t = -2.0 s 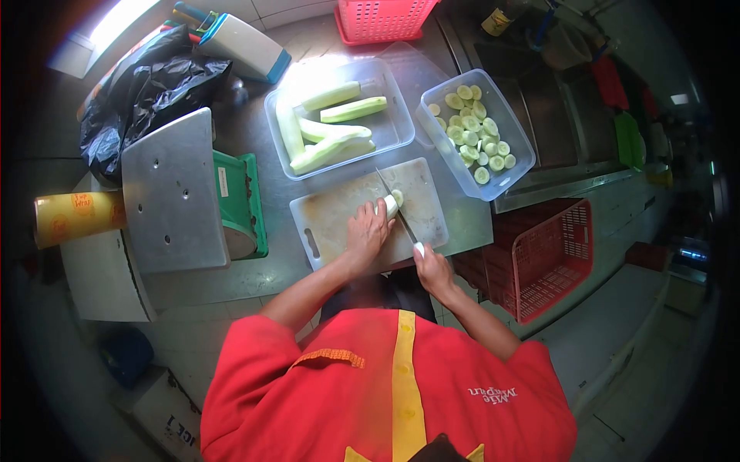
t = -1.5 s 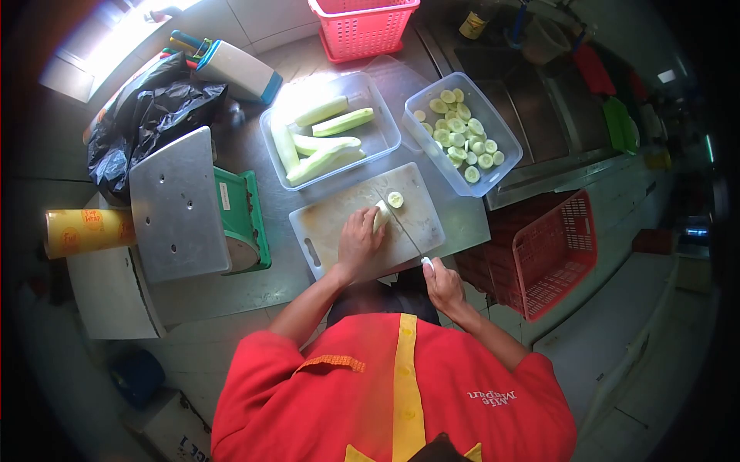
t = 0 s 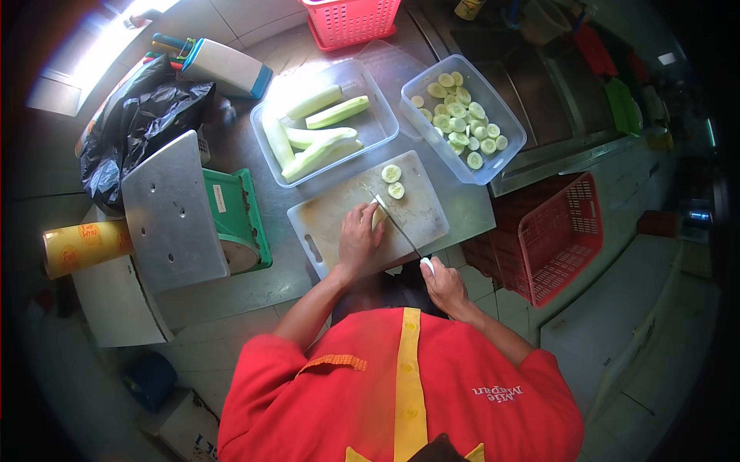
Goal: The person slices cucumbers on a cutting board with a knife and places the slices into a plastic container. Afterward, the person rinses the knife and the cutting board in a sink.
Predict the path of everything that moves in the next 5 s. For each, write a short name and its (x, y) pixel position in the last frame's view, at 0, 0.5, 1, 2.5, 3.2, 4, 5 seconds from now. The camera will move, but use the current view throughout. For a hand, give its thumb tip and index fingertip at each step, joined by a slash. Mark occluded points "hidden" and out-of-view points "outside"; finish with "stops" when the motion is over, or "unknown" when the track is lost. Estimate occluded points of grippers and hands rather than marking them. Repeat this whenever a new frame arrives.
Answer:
white-handled kitchen knife: (406, 238) (405, 239) (399, 229) (399, 245) (396, 234) (380, 217) (377, 224)
peeled cucumber: (373, 217) (374, 217) (370, 221) (370, 227) stops
left hand: (380, 220)/(375, 200) (380, 220)/(375, 202) (376, 226)/(372, 206) (376, 230)/(372, 210) (376, 233)/(370, 215) stops
right hand: (423, 262)/(431, 266) (419, 259)/(429, 264) (418, 255)/(424, 259) (417, 267)/(426, 274) (416, 259)/(422, 266) (401, 233)/(410, 247) (397, 242)/(406, 249)

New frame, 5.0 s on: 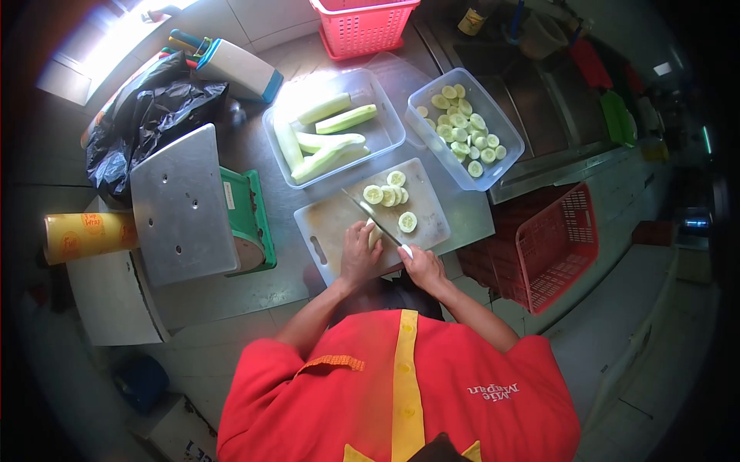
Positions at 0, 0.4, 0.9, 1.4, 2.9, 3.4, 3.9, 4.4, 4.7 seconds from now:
white-handled kitchen knife: (382, 228) (391, 239) (389, 242) (385, 235) (380, 246) (380, 240) (382, 251) (376, 240) (388, 262)
peeled cucumber: (372, 233) (370, 233) (369, 236) (368, 237) (362, 247) stops
left hand: (377, 240)/(372, 222) (374, 240)/(368, 223) (376, 241)/(369, 224) (372, 245)/(364, 228) (370, 247)/(361, 232) (366, 246)/(358, 230) (365, 246)/(357, 231) (364, 255)/(357, 233) (364, 255)/(356, 234)
right hand: (401, 245)/(409, 253) (412, 261)/(421, 267) (408, 261)/(418, 269) (403, 254)/(413, 258) (398, 267)/(411, 271) (398, 259)/(409, 264) (398, 271)/(410, 274) (395, 264)/(405, 267) (403, 281)/(415, 283)

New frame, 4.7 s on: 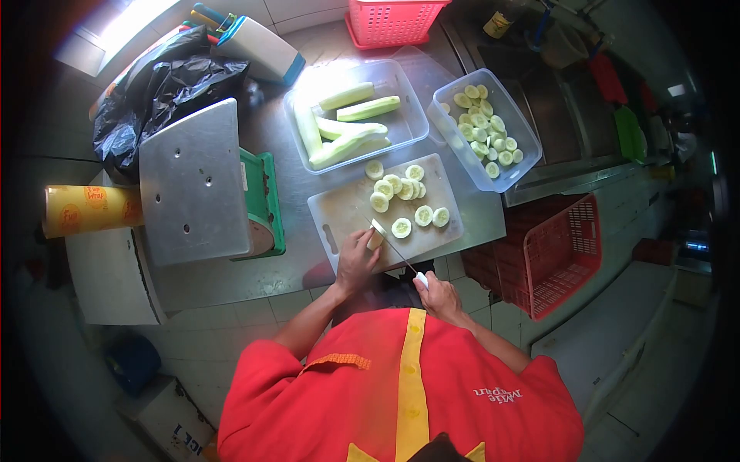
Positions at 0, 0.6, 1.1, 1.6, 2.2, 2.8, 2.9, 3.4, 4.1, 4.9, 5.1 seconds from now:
white-handled kitchen knife: (401, 256) (397, 248) (382, 231) (395, 247) (382, 232) (398, 259) (399, 259) (385, 232) (398, 265) (391, 260) (383, 255)
left hand: (377, 247)/(372, 226) (377, 246)/(371, 225) (378, 245)/(372, 223) (376, 247)/(371, 228) (379, 247)/(372, 229) (378, 249)/(370, 235) (378, 249)/(370, 236) (379, 247)/(373, 235) (376, 251)/(368, 241) stops
right hand: (415, 277)/(427, 280) (416, 274)/(427, 278) (401, 254)/(411, 262) (414, 268)/(426, 274) (399, 251)/(407, 259) (416, 280)/(428, 283) (415, 280)/(428, 282) (402, 251)/(409, 262) (415, 282)/(427, 287) (409, 278)/(423, 281) (403, 271)/(418, 274)

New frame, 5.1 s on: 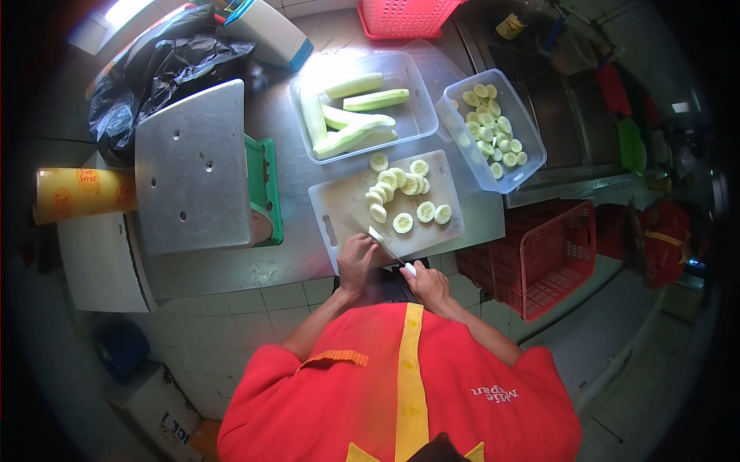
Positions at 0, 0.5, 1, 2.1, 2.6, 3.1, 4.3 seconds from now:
white-handled kitchen knife: (387, 251) (393, 245) (473, 207) (527, 193) stops
peeled cucumber: (371, 239) (357, 239) hidden (340, 227) stops
bunch of cucumber slices: (397, 187) (397, 187) (397, 187) (399, 183) (380, 192) (382, 190) (492, 116)
left hand: (375, 244)/(368, 237) (363, 234)/(356, 225) (378, 221)/(365, 201) (395, 230)/(370, 179) (390, 225)/(366, 180) (395, 202)/(379, 174) (407, 230)/(403, 210)
right hand: (403, 266)/(417, 270) (409, 253)/(425, 271) (462, 225)/(469, 227) (435, 203)/(433, 162) (388, 203)/(383, 166) (379, 190)/(381, 168) (427, 223)/(420, 199)

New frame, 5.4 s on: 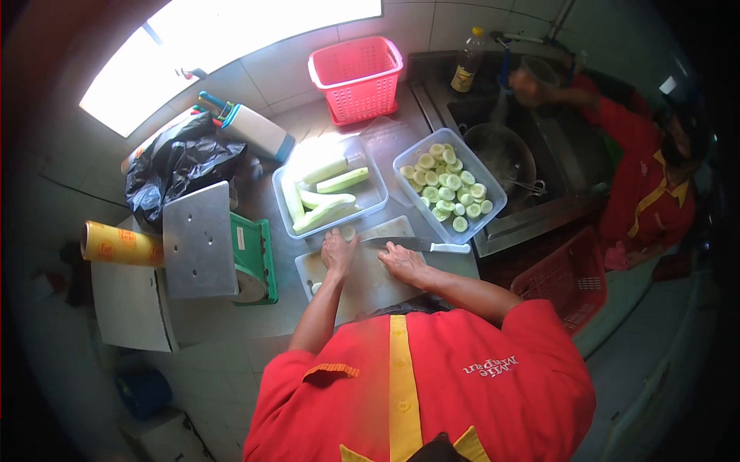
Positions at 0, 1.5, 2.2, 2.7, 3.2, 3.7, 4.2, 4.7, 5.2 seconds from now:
white-handled kitchen knife: (419, 245) (401, 231) (398, 230) (407, 235) (415, 245) (383, 275) (378, 271) (386, 277) (387, 278)
peeled cucumber: (324, 171) (324, 171) (323, 169) (329, 168) (330, 212) (368, 263) stops
curved peeled cucumber: (324, 210) (336, 202) (351, 199) stops
left hand: (358, 235)/(338, 232) (338, 211)/(332, 196) (318, 177)/(306, 168) (339, 170)/(324, 160) (324, 199)/(331, 195) (377, 265)/(366, 253) stops
right hand: (389, 261)/(385, 256) (425, 261)/(428, 252) (423, 263)/(427, 251) (434, 258)/(436, 240) (443, 267)/(448, 259) (408, 295)/(416, 297) (402, 293)/(411, 299) (409, 298)/(416, 305) (411, 300)/(420, 308)

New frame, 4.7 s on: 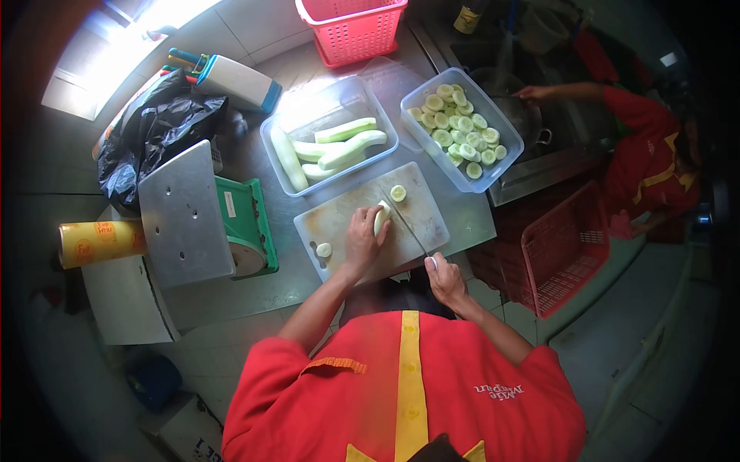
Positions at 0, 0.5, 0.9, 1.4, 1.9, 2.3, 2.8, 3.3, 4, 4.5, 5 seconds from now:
white-handled kitchen knife: (414, 236) (415, 240) (398, 216) (413, 240) (392, 220) (406, 233) (408, 244) (398, 225) (404, 245) (396, 233) (403, 251)
peeled cucumber: (378, 222) (378, 222) (380, 224) (380, 225) (379, 228) (377, 228) (378, 229) (373, 232) (375, 234) stops
left hand: (387, 218)/(381, 204) (387, 219)/(381, 208) (388, 223)/(384, 209) (388, 225)/(381, 211) (388, 226)/(381, 211) (386, 228)/(378, 214) (386, 228)/(377, 216) (382, 233)/(373, 218) stops
right hand: (428, 254)/(434, 261) (430, 257)/(438, 265) (415, 233)/(421, 242) (429, 261)/(438, 268) (408, 233)/(416, 243) (425, 252)/(434, 260) (423, 262)/(432, 269) (416, 243)/(424, 251) (421, 263)/(428, 271) (414, 249)/(421, 258) (419, 266)/(427, 275)

